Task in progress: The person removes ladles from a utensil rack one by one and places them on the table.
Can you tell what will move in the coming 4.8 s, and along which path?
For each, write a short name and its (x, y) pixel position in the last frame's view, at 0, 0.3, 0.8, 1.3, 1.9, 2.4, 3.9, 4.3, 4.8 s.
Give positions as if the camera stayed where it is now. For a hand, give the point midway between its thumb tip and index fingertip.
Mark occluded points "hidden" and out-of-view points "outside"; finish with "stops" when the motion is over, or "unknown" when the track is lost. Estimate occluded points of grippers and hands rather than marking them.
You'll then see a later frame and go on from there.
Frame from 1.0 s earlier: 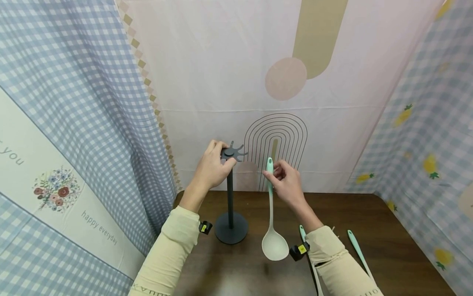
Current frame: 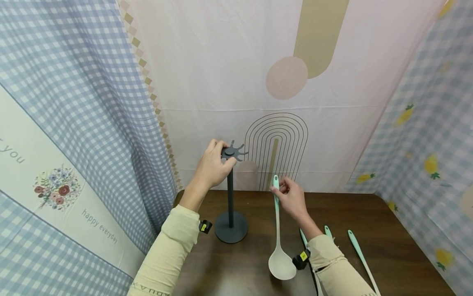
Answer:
white ladle with mint handle: (278, 232) (280, 237) (282, 247) (285, 252) (285, 255) (286, 255) (286, 261) stops
right hand: (276, 188) (278, 194) (280, 203) (282, 209) (282, 213) (282, 215) (280, 226) (280, 227) (280, 229)

